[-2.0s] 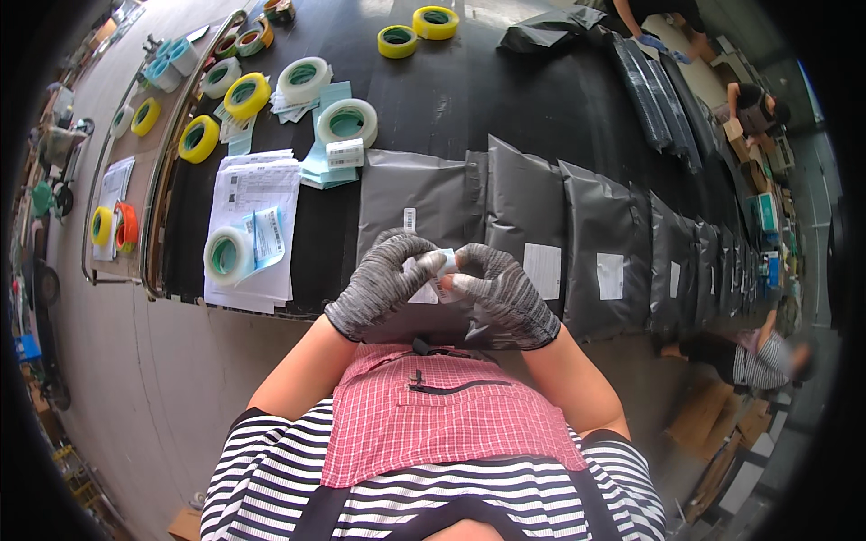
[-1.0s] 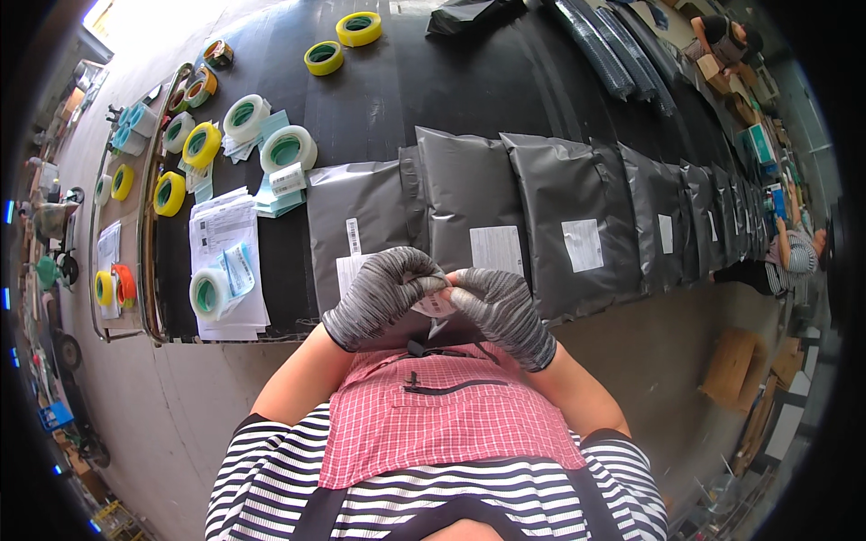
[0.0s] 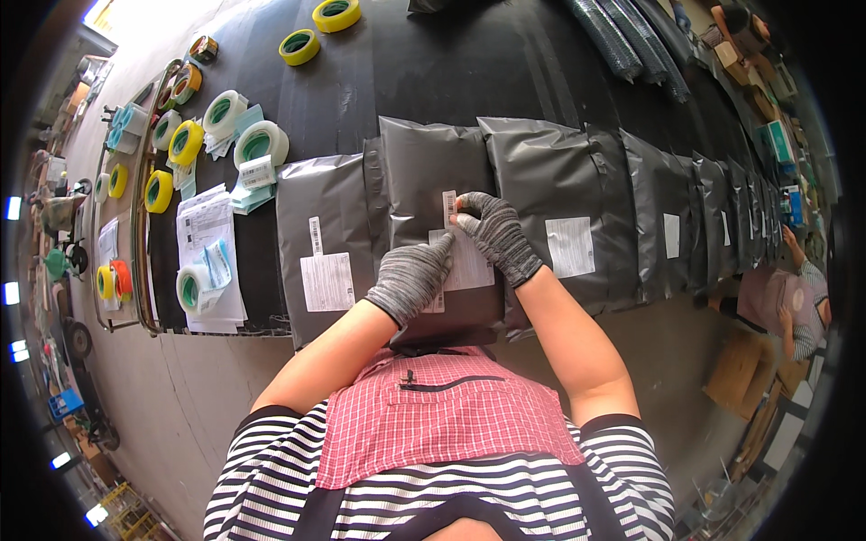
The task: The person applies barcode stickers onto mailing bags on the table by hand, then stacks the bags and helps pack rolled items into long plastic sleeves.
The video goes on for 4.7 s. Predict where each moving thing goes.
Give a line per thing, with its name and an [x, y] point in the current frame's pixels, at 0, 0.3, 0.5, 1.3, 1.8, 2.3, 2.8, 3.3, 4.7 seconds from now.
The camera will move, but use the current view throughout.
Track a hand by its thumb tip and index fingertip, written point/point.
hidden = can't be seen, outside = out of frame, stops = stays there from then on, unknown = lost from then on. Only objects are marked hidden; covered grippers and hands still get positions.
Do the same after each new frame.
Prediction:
barcode sticker sheet with blue backing: [433, 298] [433, 299] [435, 299] [429, 285] [453, 307] [541, 281] [538, 294] [543, 292] [596, 291]
small barcode sticker: hidden hidden hidden hidden hidden [564, 270] [566, 205] [553, 205] [560, 198]
left hand: [448, 259]/[448, 237] [448, 260]/[448, 237] [445, 259]/[446, 232] [440, 241]/[441, 218] [473, 281]/[482, 265] [556, 259]/[529, 257] [547, 251]/[541, 232] [546, 254]/[543, 228] [613, 264]/[607, 263]
right hand: [453, 220]/[455, 207] [455, 219]/[456, 207] [454, 216]/[455, 205] [445, 169]/[461, 172] [478, 292]/[469, 281] [561, 263]/[552, 255] [566, 212]/[560, 201] [549, 209]/[545, 197] [621, 280]/[611, 267]

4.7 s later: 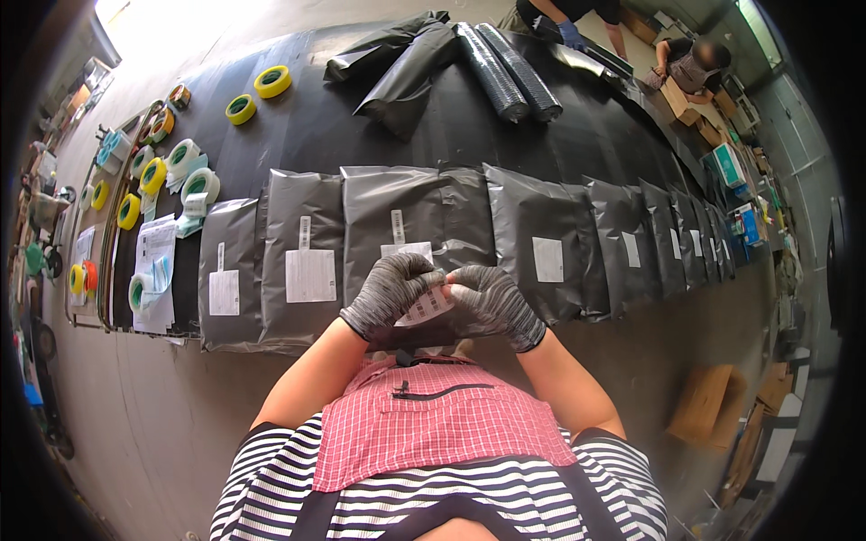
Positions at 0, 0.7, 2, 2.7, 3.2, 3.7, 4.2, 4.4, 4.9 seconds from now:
barcode sticker sheet with blue backing: [425, 306] [531, 297] [529, 297] [531, 296] [620, 289] [626, 267] [614, 283] stops
small barcode sticker: [444, 292] [550, 227] [539, 224] stops
small barcode sticker: hidden hidden hidden hidden [648, 275] [650, 252] [623, 225] stops
left hand: [438, 279]/[437, 279] [538, 264]/[530, 255] [521, 268]/[522, 240] [545, 260]/[539, 245] [629, 265]/[621, 264] [632, 250]/[617, 255] [613, 257]/[606, 250] [613, 259]/[606, 249] [609, 256]/[603, 236]
right hand: [450, 294]/[446, 285] [552, 237]/[550, 229] [520, 214]/[529, 198] [574, 276]/[564, 279] [632, 274]/[622, 273] [634, 257]/[630, 255] [610, 232]/[607, 227] stops

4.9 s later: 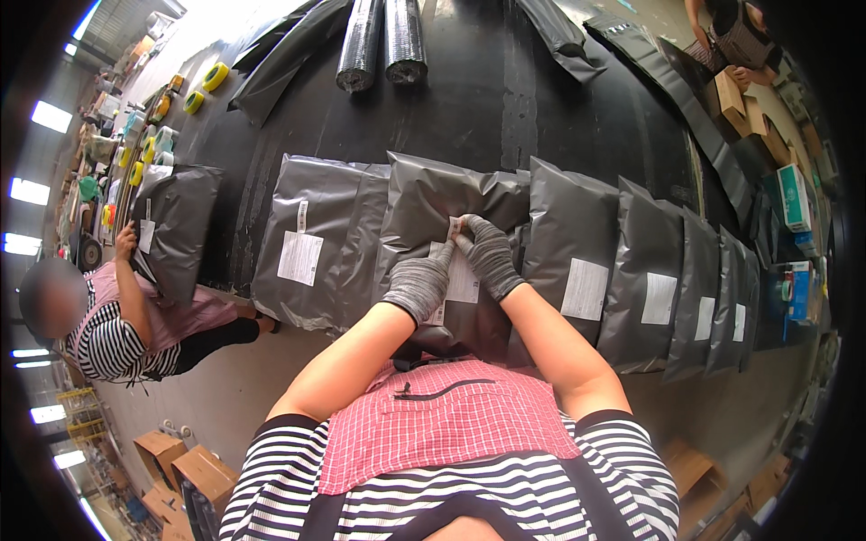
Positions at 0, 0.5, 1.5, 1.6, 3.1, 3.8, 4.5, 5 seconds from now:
barcode sticker sheet with blue backing: [436, 312] [433, 312] [528, 331] [538, 326] [553, 320] [576, 335] [633, 336] [616, 342]
small barcode sticker: hidden hidden [548, 319] [558, 317] [571, 238] [590, 241] stops
small barcode sticker: hidden hidden hidden hidden hidden hidden [650, 325] [656, 259]
left hand: [438, 272]/[449, 241] [436, 269]/[449, 244] [544, 309]/[517, 307] [554, 304]/[527, 303] [557, 286]/[563, 254] [602, 298]/[595, 288] [648, 310]/[629, 317] [637, 299]/[633, 280]
right hand: [457, 237]/[461, 225] [465, 192]/[483, 194] [547, 319]/[546, 312] [560, 315]/[559, 310] [569, 239]/[584, 213] [596, 330]/[588, 322] [656, 323]/[651, 316] [657, 266]/[653, 258]

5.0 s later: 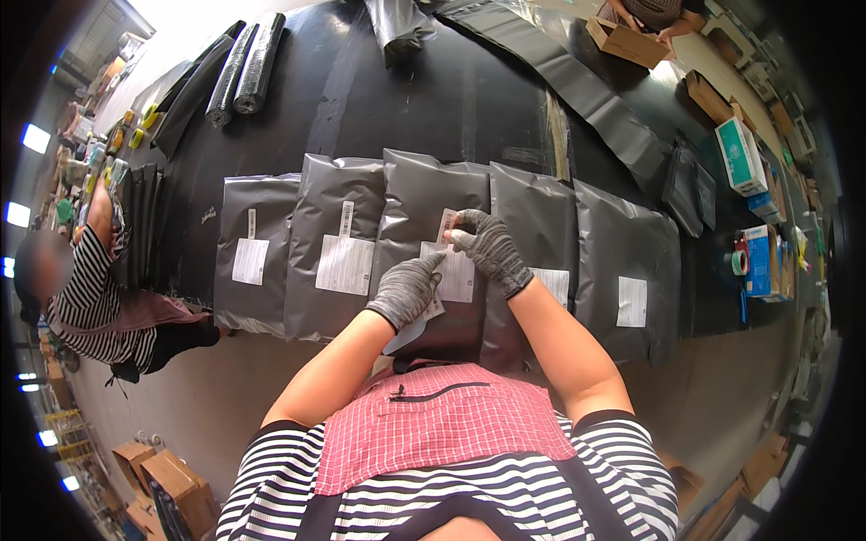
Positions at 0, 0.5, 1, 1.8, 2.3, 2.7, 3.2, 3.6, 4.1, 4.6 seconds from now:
barcode sticker sheet with blue backing: [415, 323] [417, 322] [421, 321] [422, 334] [449, 362] [515, 341] [521, 332] [516, 330] [516, 334] [507, 348]
small barcode sticker: hidden hidden hidden [441, 298] [480, 330] [537, 303] [559, 256] [535, 251] [530, 251] [529, 247]
left hand: [438, 276]/[439, 256] [437, 277]/[439, 257] [425, 279]/[442, 243] [430, 265]/[430, 241] [480, 315]/[468, 319] [529, 291]/[509, 304] [537, 286]/[519, 294] [524, 300]/[525, 280] [521, 298]/[526, 266] [512, 296]/[521, 265]
right hand: [449, 236]/[449, 227] [447, 233]/[447, 222] [443, 237]/[444, 222] [445, 302]/[443, 294] [487, 325]/[482, 311] [540, 301]/[536, 300] [562, 263]/[559, 260] [537, 259]/[537, 249] [531, 257]/[531, 248] [531, 254]/[543, 212]

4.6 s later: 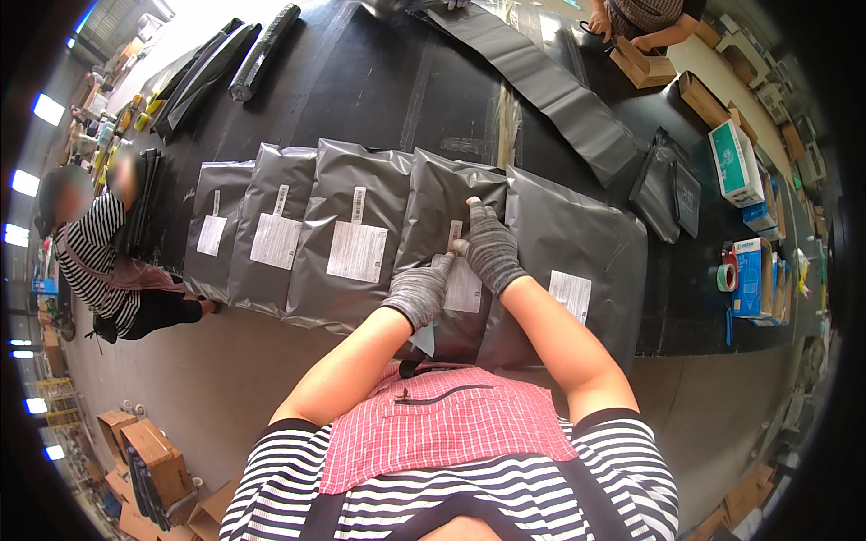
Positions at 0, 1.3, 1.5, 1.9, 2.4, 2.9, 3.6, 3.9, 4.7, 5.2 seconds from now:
barcode sticker sheet with blue backing: [425, 337] [452, 332] [465, 338] [482, 337] [489, 348] [491, 346] [494, 348] [492, 346] [488, 324] [397, 321]
gray mailing bag: [451, 250] [451, 250] [451, 250] [451, 250] [451, 250] [451, 250] [451, 250] [451, 250] [451, 250] [504, 268]
gray mailing bag: [575, 276] [575, 276] [575, 276] [575, 276] [575, 276] [575, 276] [575, 276] [575, 276] [571, 277] [507, 256]
small barcode sticker: hidden [477, 304] [485, 308] [516, 290] [594, 263] [558, 260] [552, 258] [552, 253] [558, 252] [485, 228]
left hand: [434, 284]/[448, 254] [485, 287]/[479, 282] [496, 289]/[481, 287] [513, 281]/[497, 286] [535, 297]/[557, 284] [538, 304]/[541, 283] [539, 297]/[544, 267] [536, 295]/[541, 267] [520, 281]/[501, 271] [437, 263]/[411, 247]
right hand: [459, 243]/[474, 201] [486, 306]/[485, 290] [497, 308]/[492, 295] [521, 295]/[515, 290] [602, 266]/[603, 260] [563, 264]/[566, 255] [557, 262]/[560, 253] [554, 255]/[572, 233] [631, 294]/[630, 300] [601, 275]/[610, 273]

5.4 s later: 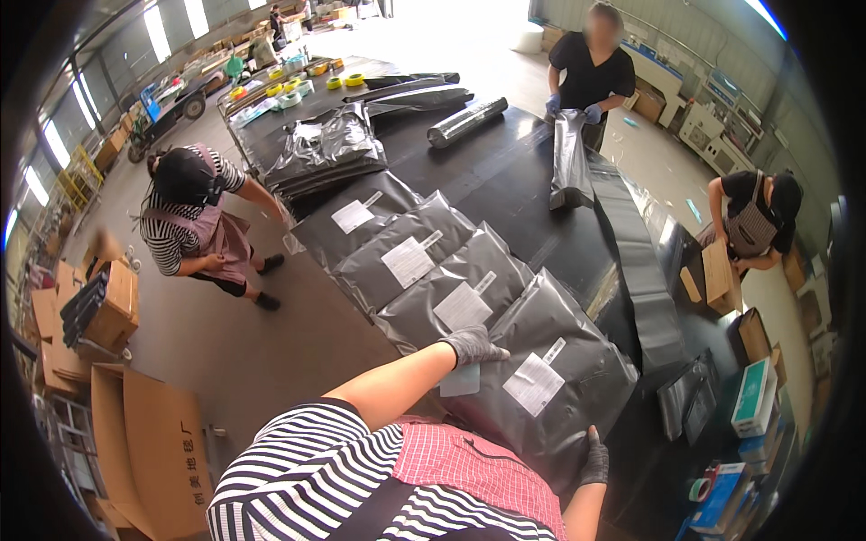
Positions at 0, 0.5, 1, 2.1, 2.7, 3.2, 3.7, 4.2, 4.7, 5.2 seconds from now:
barcode sticker sheet with blue backing: [460, 379] [418, 333] [393, 318] [336, 266] [276, 195] [276, 203] hidden hidden hidden hidden
gray mailing bag: [355, 216] [355, 216] [355, 216] [355, 216] [388, 242] [376, 231] [371, 218] stops
gray mailing bag: [403, 254] [403, 254] [403, 254] [429, 291] [381, 228] [373, 222] [368, 212] stops
gray mailing bag: [456, 293] [456, 293] [485, 335] [433, 287] [382, 222] [373, 217] [365, 206] stops
gray mailing bag: [543, 383] [537, 338] [490, 329] [436, 281] [383, 216] [373, 212] [361, 198] stops
gray mailing bag: [548, 376] [544, 330] [495, 321] [441, 275] [383, 208] [372, 205] [358, 190] stops
small barcode sticker: [553, 350] [537, 294] [492, 285] [440, 239] [387, 193] [346, 159] hidden hidden hidden hidden
left hand: [505, 356]/[480, 349] [470, 297]/[472, 292] [434, 295]/[419, 302] [373, 245]/[375, 263] [320, 167]/[328, 181] [299, 161]/[302, 159] [388, 293]/[401, 282] [444, 408]/[469, 395] [402, 382]/[404, 383] [371, 364]/[386, 348]
right hand: [592, 427]/[586, 435] [615, 399]/[603, 398] [549, 381]/[534, 391] [507, 334]/[491, 341] [453, 246]/[441, 251] [419, 257]/[429, 262] [366, 311]/[366, 305] [444, 395]/[432, 399] [397, 423]/[390, 421] [377, 386]/[370, 396]

